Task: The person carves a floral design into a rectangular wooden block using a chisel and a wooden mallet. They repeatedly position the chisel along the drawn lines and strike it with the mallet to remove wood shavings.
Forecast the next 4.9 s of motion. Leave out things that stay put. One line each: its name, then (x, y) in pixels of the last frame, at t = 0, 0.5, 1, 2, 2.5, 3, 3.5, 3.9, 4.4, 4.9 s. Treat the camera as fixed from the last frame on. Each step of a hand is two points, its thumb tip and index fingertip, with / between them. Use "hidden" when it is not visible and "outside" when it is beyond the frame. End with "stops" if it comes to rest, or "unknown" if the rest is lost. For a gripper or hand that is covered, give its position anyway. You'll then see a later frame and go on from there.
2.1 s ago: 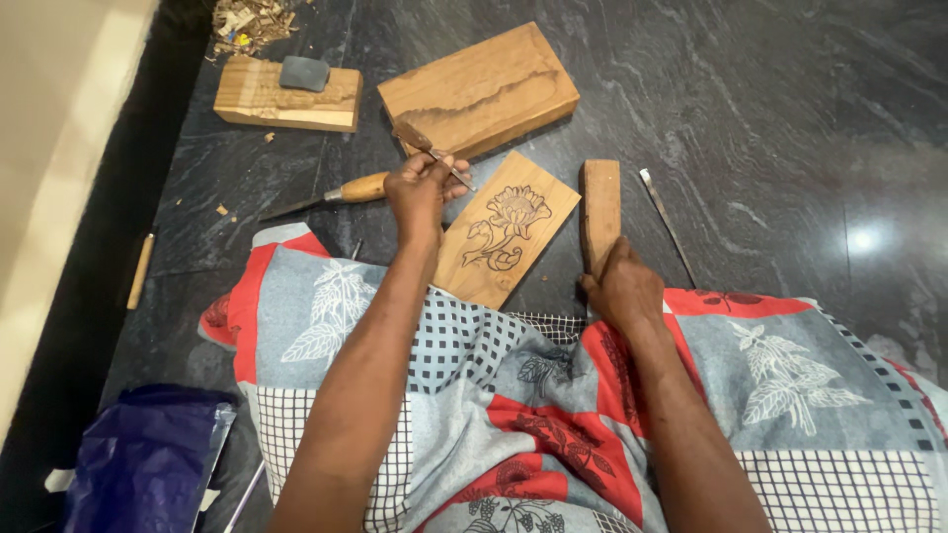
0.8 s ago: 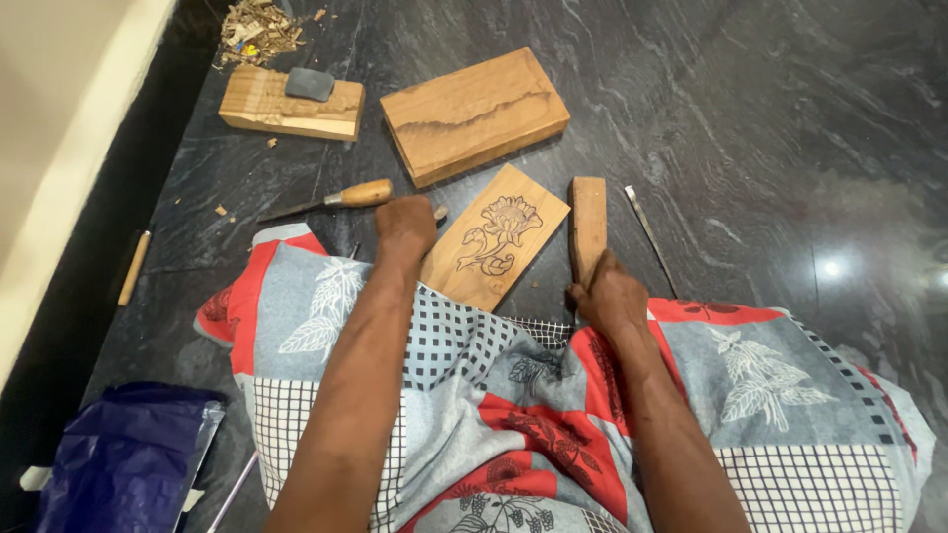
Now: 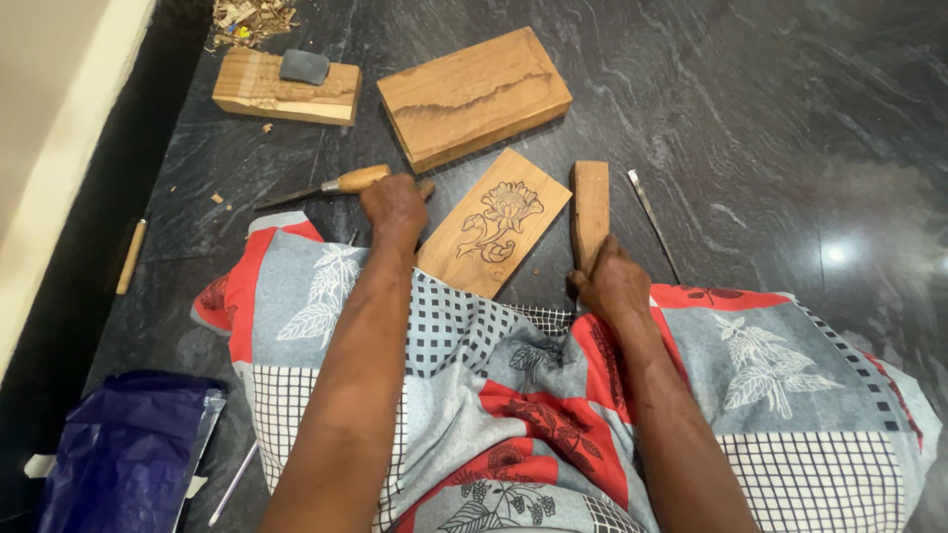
large chisel with light wooden handle: (330, 187) (330, 187) (330, 187) (330, 187) (330, 187) (332, 198) (369, 98) (396, 145) (377, 160) (356, 169)
wooden block with floral design: (493, 224) (493, 224) (493, 224) (493, 224) (493, 224) (493, 224) (493, 224) (493, 224) (484, 226) (465, 206)
left hand: (426, 189)/(407, 195) (421, 188)/(402, 196) (409, 194)/(400, 194) (372, 178)/(343, 167) (421, 182)/(399, 171) (366, 186)/(354, 179) (388, 85)/(386, 74) (353, 91)/(402, 110) (331, 100)/(382, 112) (340, 104)/(378, 117)
right hand: (573, 276)/(607, 250) (574, 276)/(608, 250) (574, 275)/(609, 249) (572, 272)/(607, 246) (572, 273)/(607, 247) (571, 275)/(606, 252) (573, 271)/(609, 246) (564, 259)/(608, 219) (478, 270)/(527, 232) (483, 239)/(496, 187)

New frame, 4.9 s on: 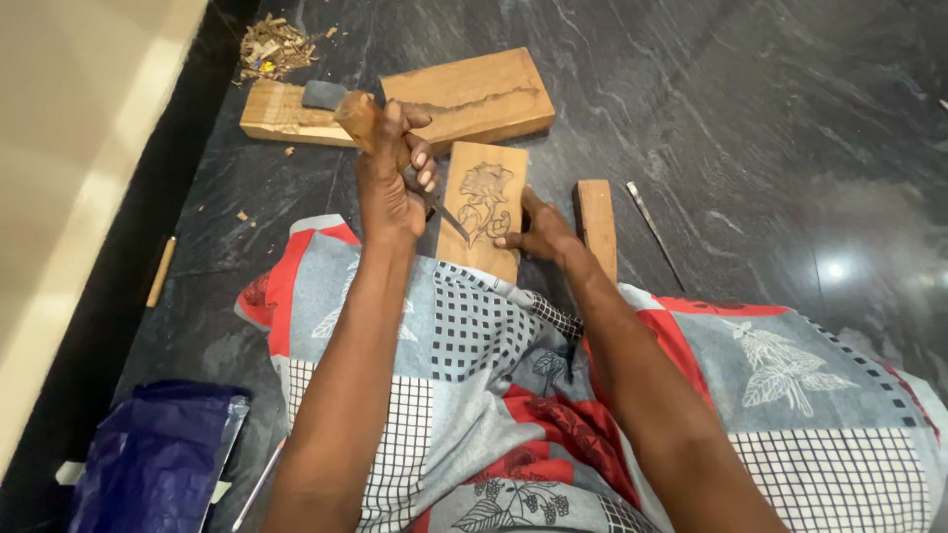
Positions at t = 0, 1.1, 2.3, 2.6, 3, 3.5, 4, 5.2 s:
large chisel with light wooden handle: (403, 167) (473, 130) (572, 189) (569, 188) (595, 149) (572, 183) (566, 176) (553, 173)
wooden mallet: (597, 234) (597, 234) (614, 227) (619, 235) (622, 254) (619, 249) (620, 236) (674, 134)
left hand: (388, 108)/(417, 122) (514, 78)/(500, 76) (648, 206)/(628, 174) (649, 197)/(627, 175) (636, 152)/(641, 118) (641, 190)/(637, 161) (629, 177)/(615, 156) (614, 179)/(606, 155)
right hand: (501, 245)/(511, 196) (514, 331)/(504, 333) (600, 275)/(639, 260) (603, 278)/(643, 263) (605, 282)/(643, 266) (602, 273)/(646, 261) (602, 272)/(644, 263) (696, 184)/(719, 172)

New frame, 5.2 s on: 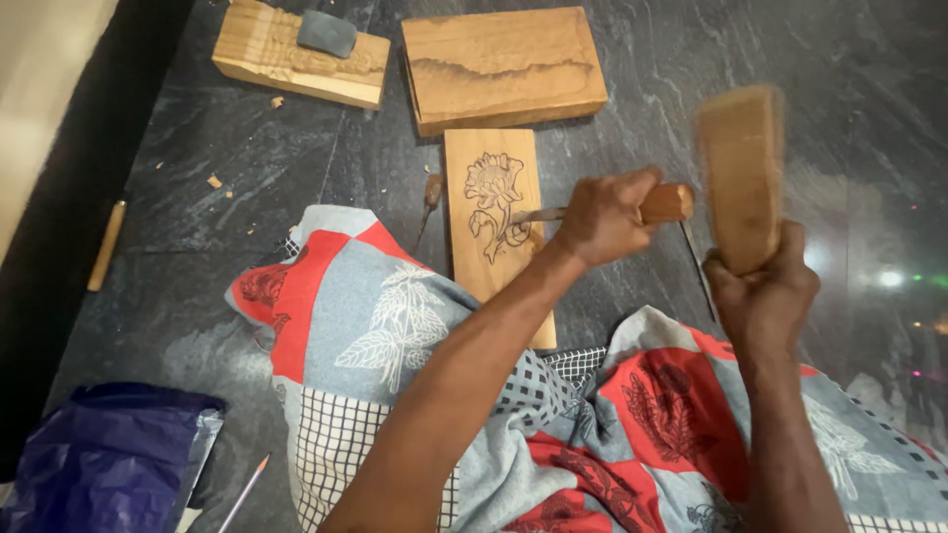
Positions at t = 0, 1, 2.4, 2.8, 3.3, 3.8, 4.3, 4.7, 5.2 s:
large chisel with light wooden handle: (600, 210) (599, 207) (583, 182) (599, 215) (594, 202) (585, 193) (582, 186) (659, 152) (487, 93)
wooden mallet: (742, 185) (634, 263) (832, 113) (682, 270) (671, 266) (713, 245) (794, 152) (679, 278) (606, 274)
left hand: (656, 217)/(654, 190) (668, 218)/(656, 180) (630, 167)/(619, 153) (667, 225)/(662, 190) (671, 206)/(642, 181) (647, 181)/(632, 161) (629, 176)/(619, 155) (685, 165)/(657, 88) (514, 21)/(498, 51)
right hand: (751, 241)/(782, 235) (603, 299)/(623, 285) (742, 204)/(765, 205) (646, 314)/(655, 304) (631, 314)/(649, 306) (664, 298)/(688, 280) (705, 233)/(744, 218) (646, 323)/(653, 321) (583, 324)/(599, 317)

